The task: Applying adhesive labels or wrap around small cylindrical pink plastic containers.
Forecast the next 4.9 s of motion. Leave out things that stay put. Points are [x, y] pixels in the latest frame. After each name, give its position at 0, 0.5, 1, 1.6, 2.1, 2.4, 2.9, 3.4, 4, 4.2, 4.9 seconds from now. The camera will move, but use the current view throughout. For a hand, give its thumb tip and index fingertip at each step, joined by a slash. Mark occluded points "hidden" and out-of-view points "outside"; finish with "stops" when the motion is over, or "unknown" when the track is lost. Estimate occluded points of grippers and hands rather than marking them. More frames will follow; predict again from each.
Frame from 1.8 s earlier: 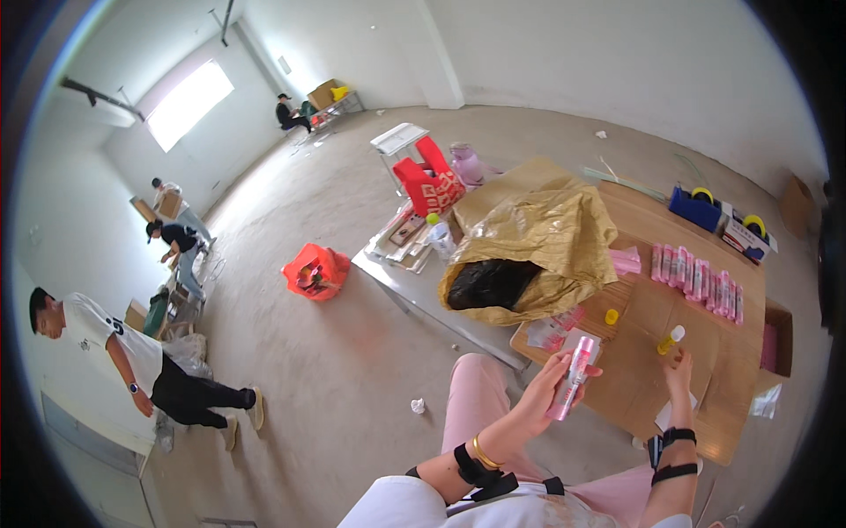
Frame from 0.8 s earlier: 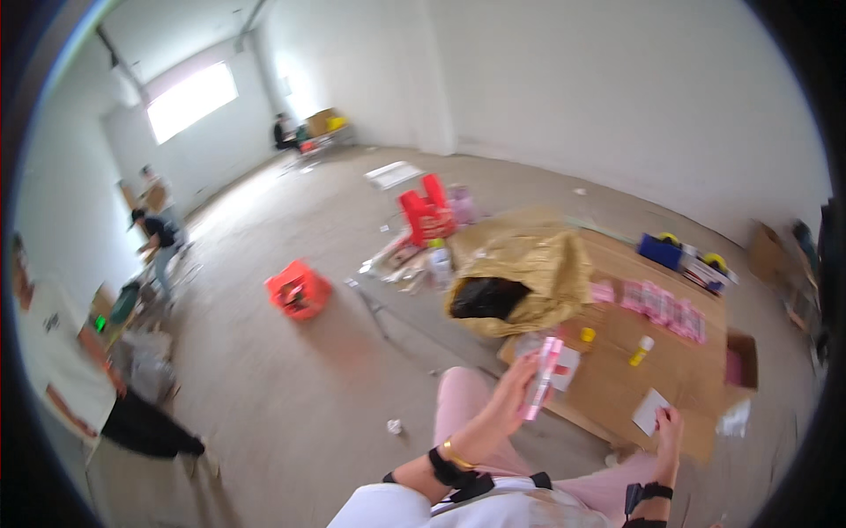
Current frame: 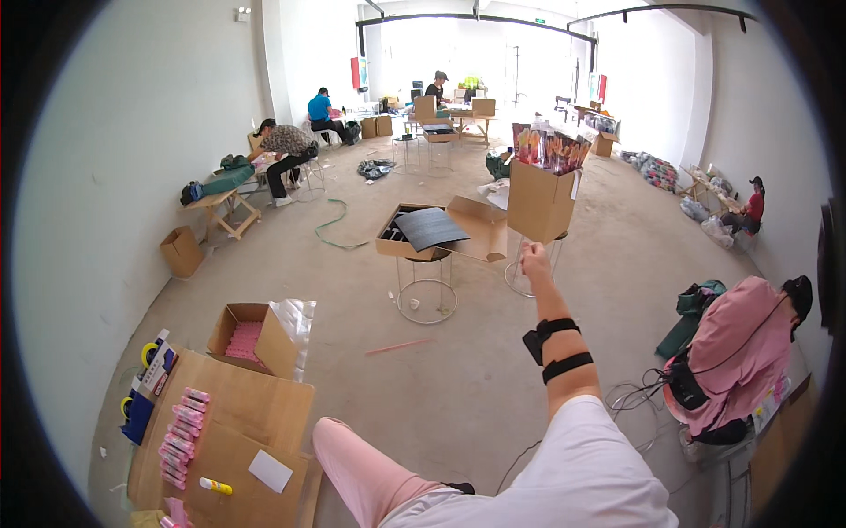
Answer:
pink cylindrical container with label: hidden hidden hidden [220, 517] outside [219, 522] outside [240, 518] [243, 452] [252, 379] [239, 439]
left hand: [320, 399]/[343, 382] [244, 415]/[260, 401] [223, 442]/[233, 429] [197, 515]/[202, 499] outside/[195, 515] [202, 526]/[202, 509] [210, 527]/[202, 514] [224, 513]/[210, 500] outside outside outside
right hand: [524, 240]/[523, 251] [507, 220]/[508, 214] [472, 206]/[483, 183] [305, 347]/[322, 363] [225, 518]/[229, 511] outside/[235, 515] [207, 481]/[223, 486] [238, 501]/[234, 500] [245, 436]/[242, 429] [245, 428]/[245, 421] [226, 436]/[241, 438]

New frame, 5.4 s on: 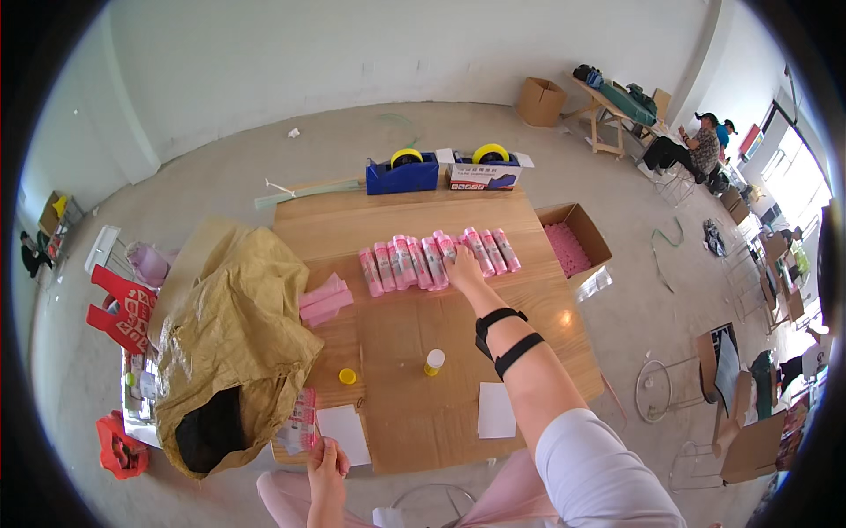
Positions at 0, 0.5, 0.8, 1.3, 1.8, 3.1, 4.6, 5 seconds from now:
left hand: [330, 438]/[338, 453] [447, 440]/[445, 447] [462, 442]/[459, 448] [451, 450]/[449, 456] [450, 443]/[447, 447] [419, 523]/[410, 515] unknown
right hand: [448, 258]/[458, 247] [485, 349]/[485, 342] [552, 417]/[551, 412] [585, 432]/[581, 427] [701, 414]/[702, 407] [620, 434]/[614, 428] [610, 465]/[607, 461] [595, 472]/[594, 468]

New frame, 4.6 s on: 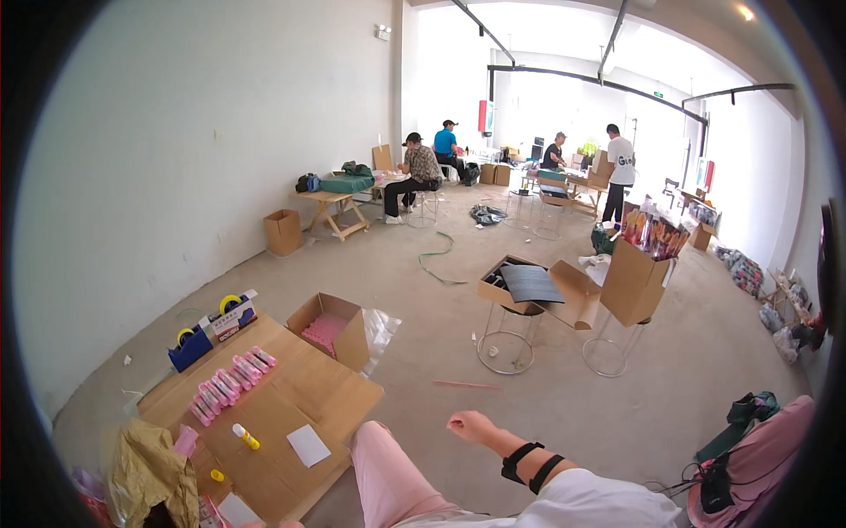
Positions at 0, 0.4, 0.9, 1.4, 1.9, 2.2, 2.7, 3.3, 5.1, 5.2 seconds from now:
left hand: [318, 527]/outside outside outside/[220, 525] outside outside outside [272, 522]/[268, 519] outside/[270, 527] outside outside
right hand: [451, 426]/[451, 425] [449, 439]/[449, 438] [444, 437]/[454, 443] [411, 437]/[430, 443] [419, 451]/[430, 457] [470, 463]/[483, 472] [468, 473]/[473, 484] [470, 478]/[475, 486] stops

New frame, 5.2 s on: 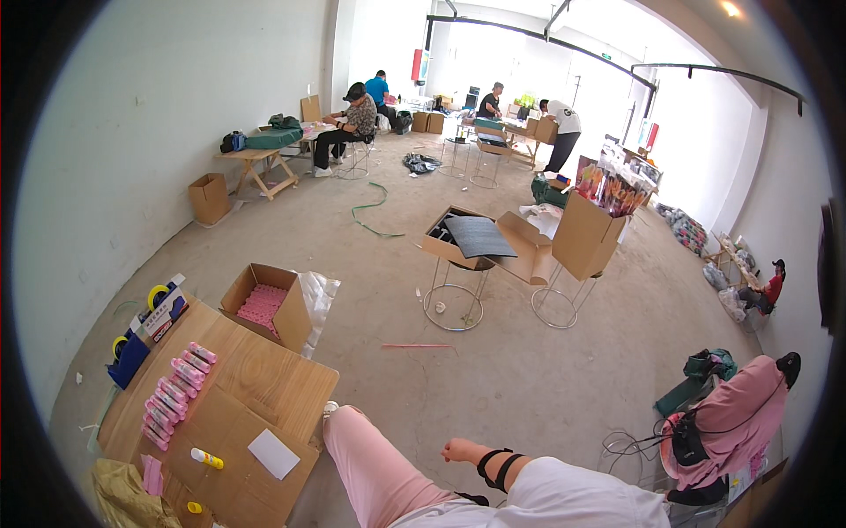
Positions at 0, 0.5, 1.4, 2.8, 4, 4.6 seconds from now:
right hand: [440, 454]/[446, 461] [440, 454]/[446, 461] [438, 455]/[444, 462] [438, 459]/[445, 463] [427, 480]/[431, 486] [441, 492]/[443, 497]

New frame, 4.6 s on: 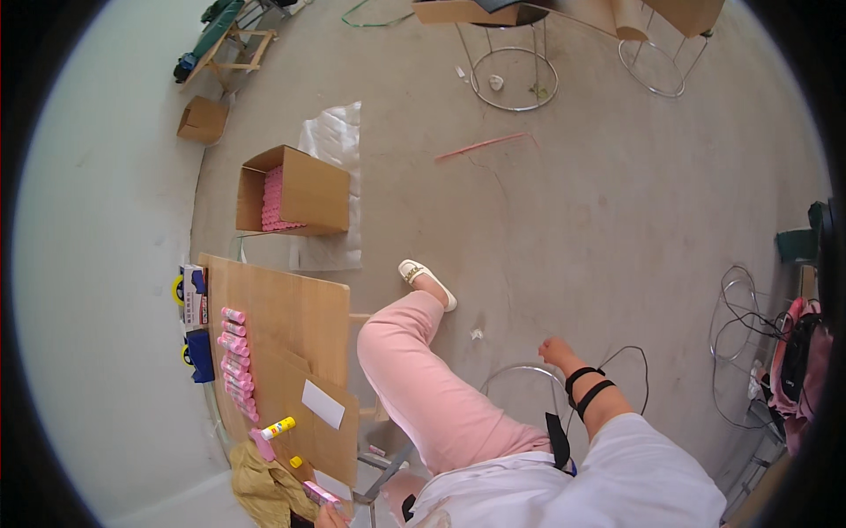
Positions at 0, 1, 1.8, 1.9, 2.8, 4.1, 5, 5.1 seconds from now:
right hand: [539, 348]/[542, 352] [542, 350]/[544, 356] [517, 337]/[521, 341] [518, 332]/[523, 336] [522, 328]/[531, 331] [529, 332]/[534, 337] [495, 277]/[513, 288] [463, 279]/[481, 292]

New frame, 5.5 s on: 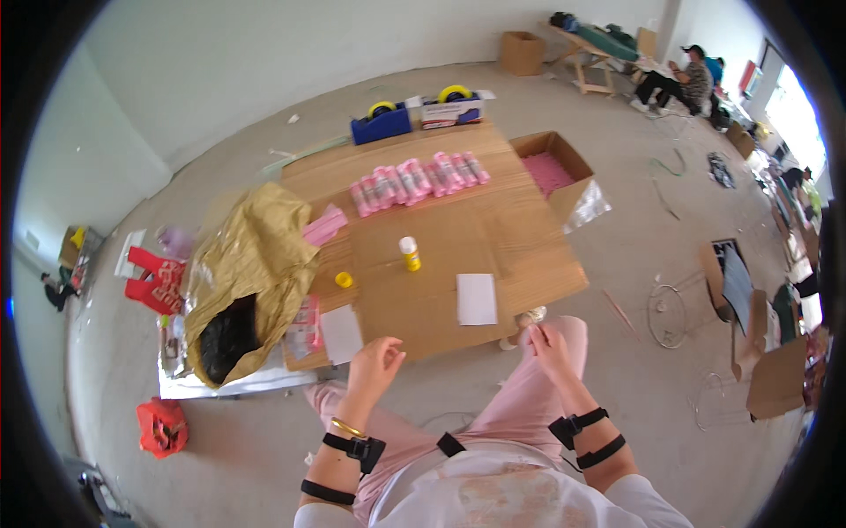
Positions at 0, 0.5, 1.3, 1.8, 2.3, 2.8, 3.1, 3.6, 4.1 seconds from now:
small stack of white paper sheets: [477, 298] [477, 298] [476, 302] [456, 317] [438, 326] [440, 326] [437, 330] [433, 327] [437, 341]
left hand: [400, 355]/[396, 345] [388, 365]/[386, 359] [460, 330]/[455, 316] [456, 318]/[455, 318] [442, 328]/[437, 316] [412, 326]/[425, 329] [430, 330]/[431, 323] [429, 330]/[430, 322] [429, 345]/[431, 338]
right hand: [532, 327]/[530, 340] [489, 300]/[491, 284] [485, 296]/[494, 284] [464, 319]/[463, 301] [459, 324]/[466, 326] [473, 318]/[480, 318] [464, 322]/[470, 321] [462, 322]/[472, 309] [455, 335]/[458, 337]

